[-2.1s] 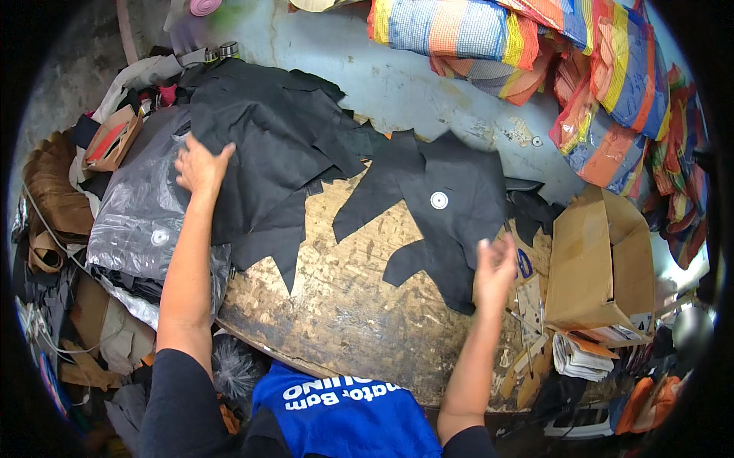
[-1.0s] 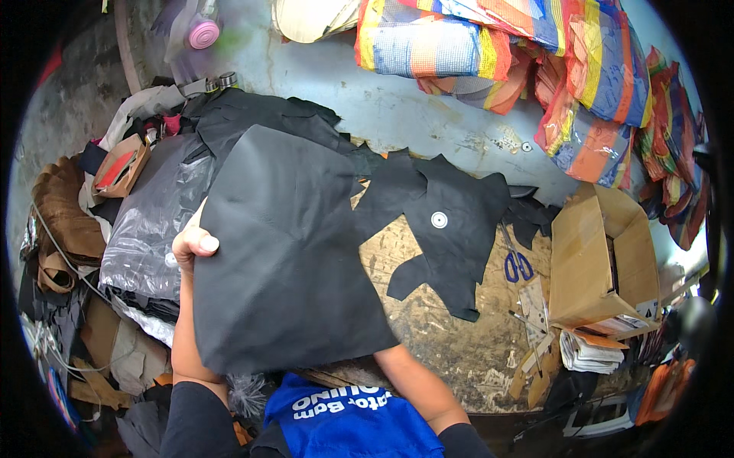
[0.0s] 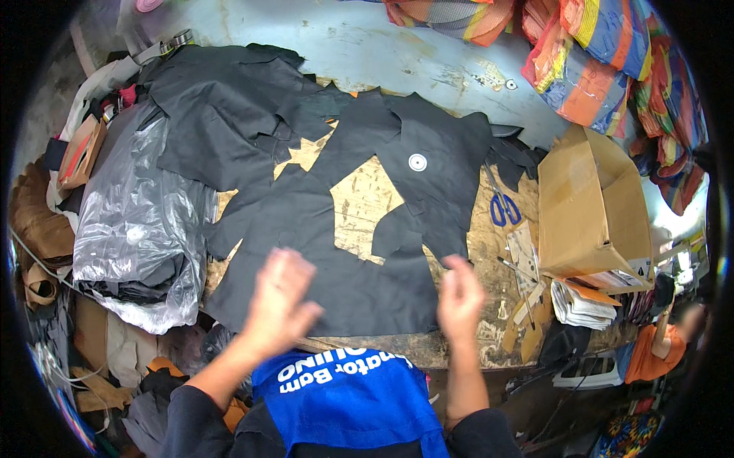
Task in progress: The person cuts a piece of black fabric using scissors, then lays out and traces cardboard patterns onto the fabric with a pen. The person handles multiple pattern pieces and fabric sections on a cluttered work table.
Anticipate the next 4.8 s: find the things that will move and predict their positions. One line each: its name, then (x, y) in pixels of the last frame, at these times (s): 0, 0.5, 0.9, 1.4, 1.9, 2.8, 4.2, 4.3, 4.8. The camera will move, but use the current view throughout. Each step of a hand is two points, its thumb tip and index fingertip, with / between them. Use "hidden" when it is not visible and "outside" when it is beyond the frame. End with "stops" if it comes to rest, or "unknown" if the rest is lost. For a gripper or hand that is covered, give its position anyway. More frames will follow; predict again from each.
black leather piece with a straight edge: (321, 275) (318, 277) (329, 245) (339, 243) stops
wide rounded cardboard pattern: (522, 252) (522, 252) (522, 252) (522, 252) (522, 252) (512, 233) (507, 233) (507, 233) (531, 205)
pale cardboard strip: (528, 303) (528, 303) (528, 303) (528, 303) (495, 273) (497, 315) stops
left hand: (309, 313)/(302, 272) (277, 241)/(243, 216) (288, 203)/(262, 179) (282, 216)/(265, 191) stops
right hand: (447, 278)/(448, 263) (391, 287)/(412, 262) (395, 251)/(417, 229) (512, 303)/(533, 309) (480, 292)/(494, 289) (491, 249)/(515, 261) (497, 261)/(514, 250) (500, 259)/(515, 248) (542, 223)/(545, 217)

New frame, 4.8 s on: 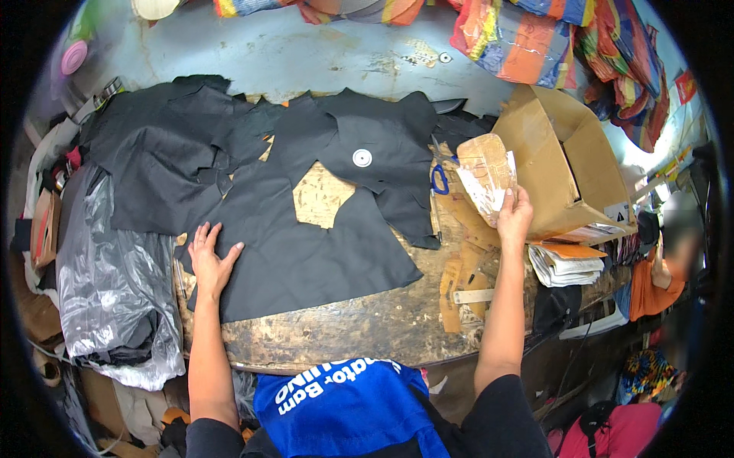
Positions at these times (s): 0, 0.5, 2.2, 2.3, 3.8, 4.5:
black leather piece with a straight edge: (300, 261) (289, 260) (318, 229) (320, 236) (319, 276) (318, 270)
wide rounded cardboard pattern: (487, 177) (419, 221) hidden hidden (422, 222) (422, 222)
left hand: (238, 248)/(216, 225) (217, 284)/(198, 273) (163, 282)/(173, 190) (165, 283)/(174, 191) (249, 311)/(226, 305) (222, 296)/(250, 272)
right hand: (505, 192)/(506, 185) (438, 226)/(461, 212) (505, 177)/(504, 167) (505, 177)/(504, 167) (417, 261)/(431, 253) (440, 257)/(443, 252)

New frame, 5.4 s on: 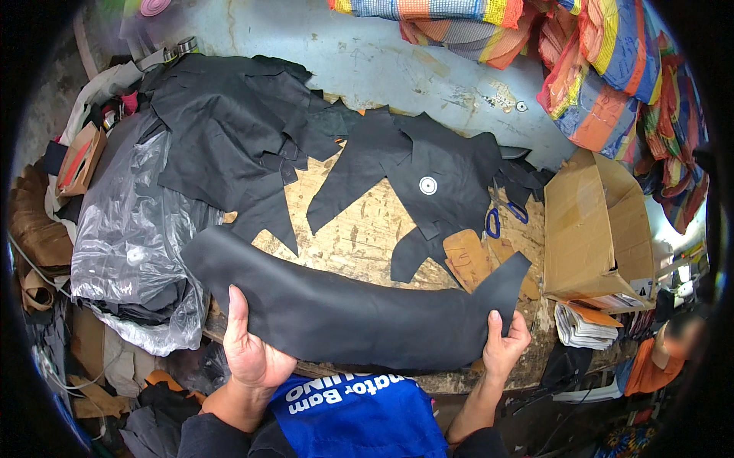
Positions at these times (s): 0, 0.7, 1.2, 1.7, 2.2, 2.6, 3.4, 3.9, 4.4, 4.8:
black leather piece with a straight edge: (356, 321) (312, 293) (370, 271) (379, 260) (367, 269) (344, 284) (372, 271) (358, 271) (364, 274) (347, 275)
clear pen with a black tip: hidden hidden hidden hidden hidden hidden (486, 302) (460, 326) (503, 320) (480, 280)
left hand: (228, 288)/(268, 263) (223, 253)/(262, 234) (298, 191)/(341, 181) (355, 306)/(359, 240) (341, 293)/(347, 238) (274, 242)/(298, 234) (307, 242)/(363, 241) (300, 246)/(358, 244) (282, 243)/(335, 236) (232, 216)/(277, 209)
right hand: (493, 312)/(496, 307) (447, 320)/(477, 302) (362, 237)/(349, 177) (415, 189)/(409, 192) (398, 203)/(397, 203) (496, 258)/(503, 258) (458, 291)/(455, 288) (402, 289)/(404, 287) (488, 258)/(476, 242) (432, 282)/(435, 264)

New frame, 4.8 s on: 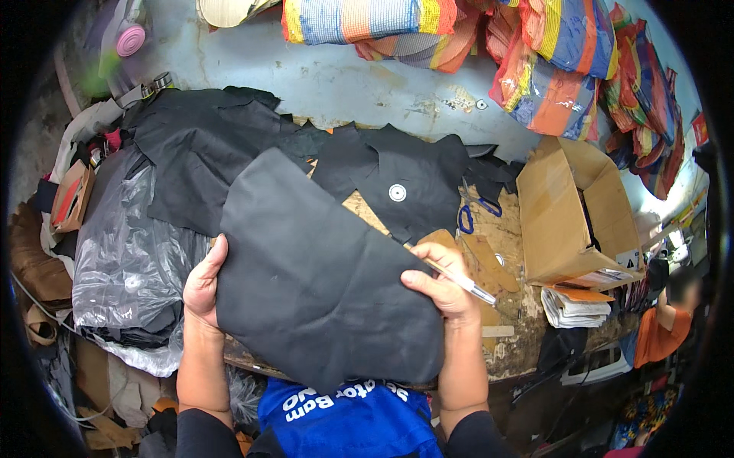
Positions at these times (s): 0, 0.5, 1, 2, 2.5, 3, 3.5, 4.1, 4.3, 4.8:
black leather piece with a straight edge: (321, 281) (304, 296) (333, 312) (336, 301) (350, 303) (348, 313) (350, 316) (348, 312) (346, 278) (332, 274)
wide rounded cardboard pattern: (442, 244) (442, 244) (442, 244) (442, 244) (445, 260) (382, 257) (355, 267) (394, 235) (445, 243) (446, 260)
clear pen with a black tip: (447, 273) (450, 285) (417, 320) (427, 330) (469, 279) (427, 268) (397, 258) (430, 254) (470, 270) (411, 310)
left hand: (216, 237)/(254, 229) (180, 239)/(219, 232) (277, 240)/(272, 221) (281, 314)/(265, 299) (321, 267)/(302, 252) (312, 263)/(314, 243) (322, 267)/(317, 249) (317, 275)/(309, 256) (302, 244)/(297, 232) (273, 261)/(272, 253)
right hand: (400, 280)/(403, 263) (394, 279)/(397, 261) (406, 306)/(416, 291) (419, 309)/(429, 300) (463, 273)/(477, 258) (411, 258)/(408, 235) (383, 260)/(393, 236) (423, 245)/(432, 229) (462, 257)/(474, 246) (403, 300)/(419, 284)

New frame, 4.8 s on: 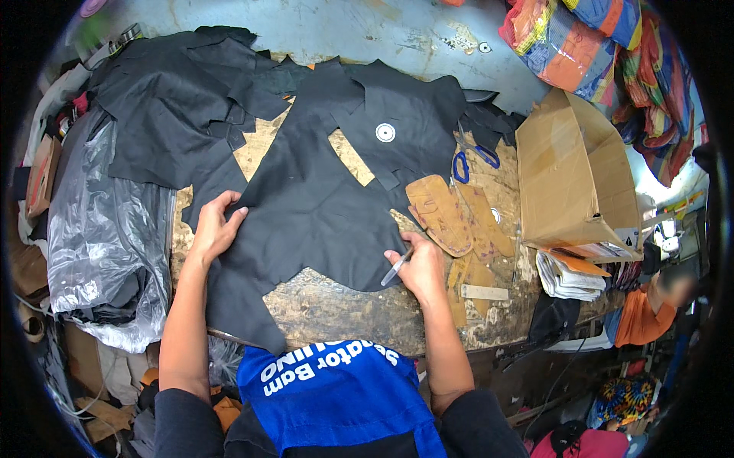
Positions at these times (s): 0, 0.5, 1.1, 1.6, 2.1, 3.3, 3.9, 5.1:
black leather piece with a straight edge: (310, 223) (273, 197) (298, 196) (298, 231) (303, 220) (293, 223) (303, 246) (275, 247)
wide rounded cardboard pattern: (439, 214) (439, 214) (439, 214) (439, 214) (439, 214) (439, 214) (439, 214) (333, 261)
clear pen with a black tip: (398, 266) (451, 242) (493, 232) (412, 267) (424, 263) (488, 273) (445, 281) (431, 300)
left hand: (243, 211)/(242, 202) (159, 219)/(157, 208) (155, 196)/(150, 184) (267, 248)/(265, 239) (203, 211)/(199, 189) (110, 200)/(112, 183) (184, 222)/(165, 194) (314, 275)/(298, 252)
right hand: (389, 254)/(407, 236) (406, 227)/(412, 206) (450, 198)/(458, 183) (382, 240)/(405, 232) (392, 240)/(411, 226) (465, 229)/(468, 229) (440, 242)/(450, 237) (411, 283)/(417, 272)

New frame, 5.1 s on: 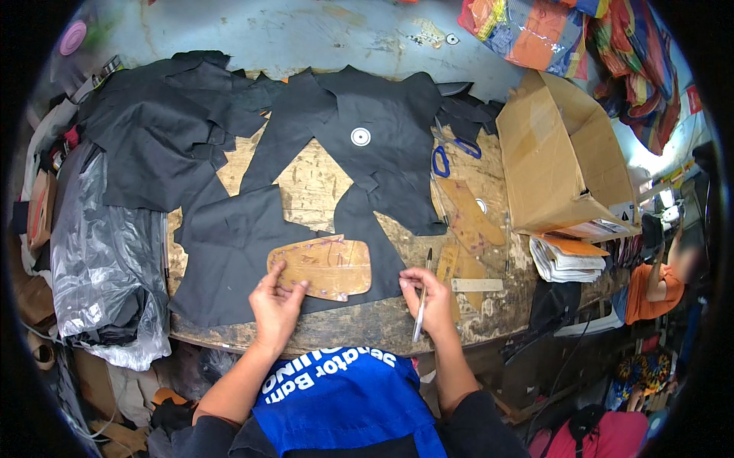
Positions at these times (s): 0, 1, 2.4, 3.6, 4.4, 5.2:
wide rounded cardboard pattern: (321, 268) (347, 271) (468, 252) (368, 263) (359, 283) (374, 271)
clear pen with a black tip: (422, 298) (413, 300) (491, 323) (403, 318) (393, 320) (420, 299)
left hand: (303, 283)/(286, 262) (352, 324)/(357, 298) (347, 243)/(335, 223) (368, 240)/(366, 220) (354, 158)/(352, 142) (323, 327)/(316, 290)
right hand: (399, 283)/(405, 271) (395, 287)/(403, 273) (465, 295)/(493, 273) (383, 312)/(391, 298) (369, 330)/(375, 303) (400, 286)/(413, 266)

